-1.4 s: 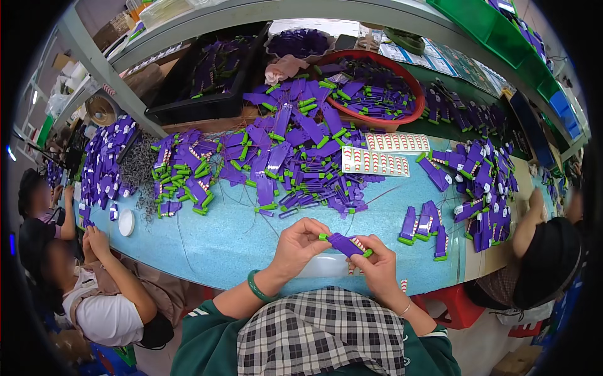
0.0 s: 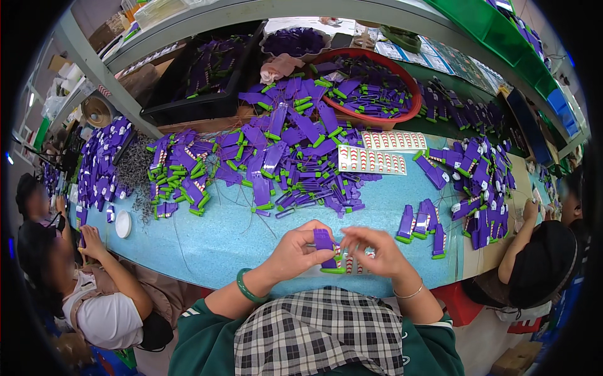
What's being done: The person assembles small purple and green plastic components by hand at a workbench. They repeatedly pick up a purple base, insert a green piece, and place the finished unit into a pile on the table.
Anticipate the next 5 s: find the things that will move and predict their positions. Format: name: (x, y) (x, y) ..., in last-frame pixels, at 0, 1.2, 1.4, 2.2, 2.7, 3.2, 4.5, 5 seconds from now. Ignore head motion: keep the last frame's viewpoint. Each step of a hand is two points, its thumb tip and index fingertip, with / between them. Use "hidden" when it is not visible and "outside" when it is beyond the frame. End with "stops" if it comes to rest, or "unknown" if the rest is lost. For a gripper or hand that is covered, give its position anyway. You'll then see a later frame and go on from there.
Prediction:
purple toy knife body with green end: (326, 250) (330, 246) (332, 250) (318, 235) (391, 244) (425, 242) stops
purple toy knife body with green end: (262, 192) (262, 192) (262, 192) (262, 192) (262, 192) (273, 195) (322, 235) (323, 236)
left hand: (332, 254)/(335, 247) (336, 251)/(337, 248) (337, 254)/(335, 252) (322, 229)/(326, 232) (300, 206)/(288, 197) (276, 203)/(274, 190) (324, 243)/(331, 225) (328, 251)/(335, 229)
right hand: (346, 253)/(344, 232) (343, 245)/(345, 241) (341, 246)/(348, 243) (344, 241)/(348, 223) (394, 228)/(398, 226) (347, 262)/(347, 253) (334, 246)/(338, 244) (334, 250)/(339, 247)

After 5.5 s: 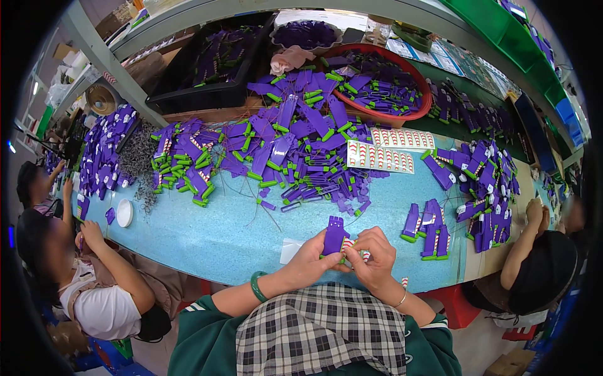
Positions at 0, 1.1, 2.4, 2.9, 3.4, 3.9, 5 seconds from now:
purple toy knife body with green end: (334, 239) (330, 248) (342, 244) (351, 232) (340, 252) (327, 247) (330, 241)
red and white striped sticker: (347, 245) (340, 248) (352, 244) (359, 226) (342, 248) (337, 248) hidden
thin purple slider with green tip: hidden hidden (291, 206) (310, 225) (331, 245) hidden hidden
left hand: (342, 253)/(348, 239) (322, 250)/(324, 252) (341, 247)/(338, 245) (294, 210)/(295, 202) (322, 244)/(325, 236) (330, 254)/(330, 245) (335, 247)/(334, 244)
right hand: (347, 247)/(354, 250) (344, 238)/(337, 238) (340, 258)/(340, 246) (356, 242)/(353, 218) (346, 256)/(336, 242) (340, 254)/(338, 245) (346, 242)/(344, 238)

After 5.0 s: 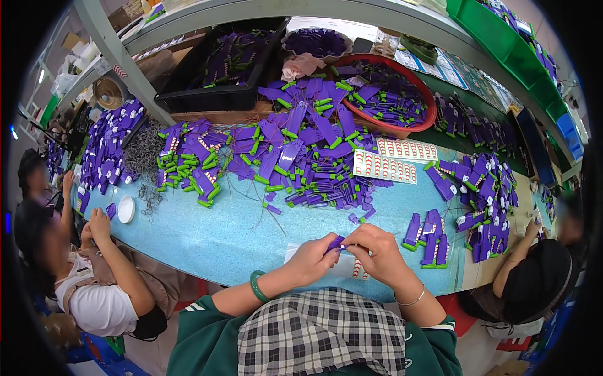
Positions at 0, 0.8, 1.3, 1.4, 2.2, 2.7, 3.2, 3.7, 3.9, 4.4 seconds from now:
purple toy knife body with green end: (334, 246) (341, 260) (412, 233) hidden hidden hidden hidden hidden hidden hidden
purple toy knife body with green end: (269, 164) (269, 164) (293, 194) (298, 200) (336, 245) (327, 239) (336, 238) (336, 239) (337, 239) (340, 244)
red and white striped sticker: hidden hidden (358, 267) (358, 267) (353, 266) (347, 243) (349, 243) (349, 244) (349, 244) (352, 250)
left hand: (338, 252)/(337, 250) (348, 262)/(346, 269) (289, 164)/(280, 155) (284, 162)/(276, 154) (343, 257)/(346, 253) (339, 246)/(340, 248) (337, 249)/(346, 229) (337, 254)/(346, 231) (340, 257)/(348, 235) (349, 258)/(353, 247)
right hand: (350, 248)/(348, 244) (346, 254)/(353, 252) (402, 237)/(409, 225) (371, 260)/(375, 248) (354, 258)/(354, 253) (352, 249)/(355, 242) (345, 249)/(349, 247) (344, 251)/(350, 248) (345, 251)/(350, 249) (351, 251)/(358, 253)

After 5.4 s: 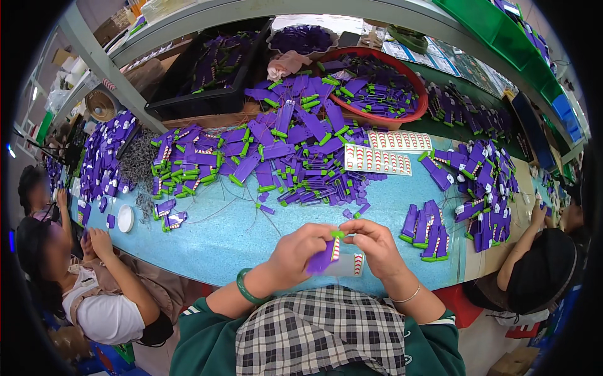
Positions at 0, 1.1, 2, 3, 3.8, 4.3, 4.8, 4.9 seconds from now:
purple toy knife body with green end: (324, 254) (337, 244) (365, 228) (353, 241) (331, 250) (265, 209) (317, 228) (331, 239)
red and white striped sticker: (335, 249) (348, 246) (375, 226) (363, 240) (341, 252) hidden hidden hidden
small purple plastic clip: hidden hidden hidden (348, 214) (348, 214) (349, 225) (350, 235) (345, 241)
left hand: (333, 254)/(329, 244) (337, 248)/(336, 245) (320, 198)/(318, 192) (327, 237)/(330, 227) (340, 257)/(339, 252) (276, 208)/(275, 203) (319, 229)/(322, 230) (334, 242)/(334, 242)
right hand: (354, 238)/(342, 229) (357, 250)/(352, 240) (364, 237)/(362, 219) (359, 250)/(359, 233) (351, 258)/(343, 241) (355, 212)/(358, 212) (353, 228)/(353, 225) (349, 238)/(350, 236)

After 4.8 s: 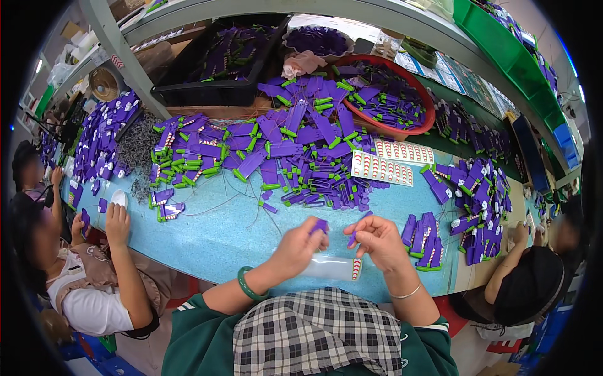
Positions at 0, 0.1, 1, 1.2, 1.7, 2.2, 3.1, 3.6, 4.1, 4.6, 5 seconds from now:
purple toy knife body with green end: (319, 230) (332, 242) (394, 251) (410, 235) hidden hidden hidden hidden hidden hidden hidden
purple toy knife body with green end: hidden hidden hidden hidden (324, 231) (327, 244) (335, 237) stops
nearly empty sticker backing sheet: (324, 267) (324, 267) (324, 267) (324, 267) (326, 262) (308, 254) stops
red and white striped sticker: (356, 269) (356, 269) (356, 269) (356, 269) (352, 267) (346, 259) (353, 243) stops
left hand: (322, 231)/(324, 233) (335, 246)/(334, 246) (361, 204)/(355, 191) (335, 157)/(332, 154) (320, 213)/(325, 213) (339, 252)/(339, 250) (338, 241)/(345, 232) (338, 243)/(346, 228) (338, 247)/(347, 230) (338, 251)/(348, 227) (340, 255)/(348, 230)
right hand: (355, 233)/(355, 230) (351, 243)/(352, 240) (401, 230)/(404, 226) (406, 234)/(414, 222) (350, 263)/(351, 256) (355, 258)/(357, 253) (348, 250)/(351, 247) stops

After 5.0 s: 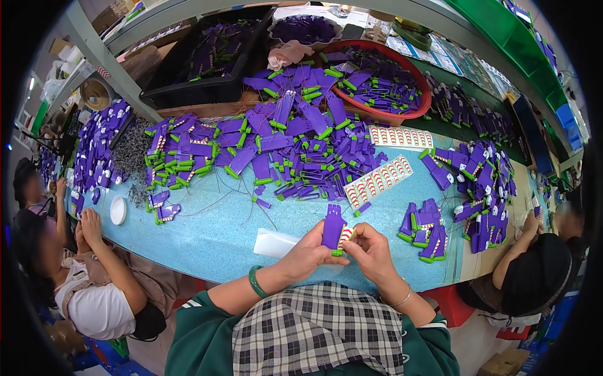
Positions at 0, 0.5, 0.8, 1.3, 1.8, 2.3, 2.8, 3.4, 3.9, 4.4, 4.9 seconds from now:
purple toy knife body with green end: (334, 230) (336, 236) (338, 240) (339, 260) (336, 257) (341, 263) (358, 225) (340, 235) (347, 248) (325, 241) (275, 201)
red and white striped sticker: (347, 235) (348, 243) (351, 243) (332, 260) (346, 259) (349, 256) (368, 225) hidden hidden (335, 246) hidden
left hand: (336, 249)/(344, 222) (343, 250)/(348, 235) (345, 251)/(353, 240) (348, 252)/(340, 275) (328, 257)/(328, 263) (327, 262)/(330, 262) (309, 203)/(308, 200) (332, 245)/(337, 233) (324, 243)/(326, 236) (333, 254)/(333, 244) (286, 201)/(286, 189)
right hand: (343, 243)/(346, 239) (348, 242)/(355, 246) (342, 246)/(350, 229) (341, 247)/(333, 246) (342, 243)/(343, 247) (345, 269)/(347, 289) (359, 238)/(358, 226) (348, 247)/(343, 235) (354, 256)/(346, 241) (344, 243)/(345, 233) (362, 160)/(364, 155)

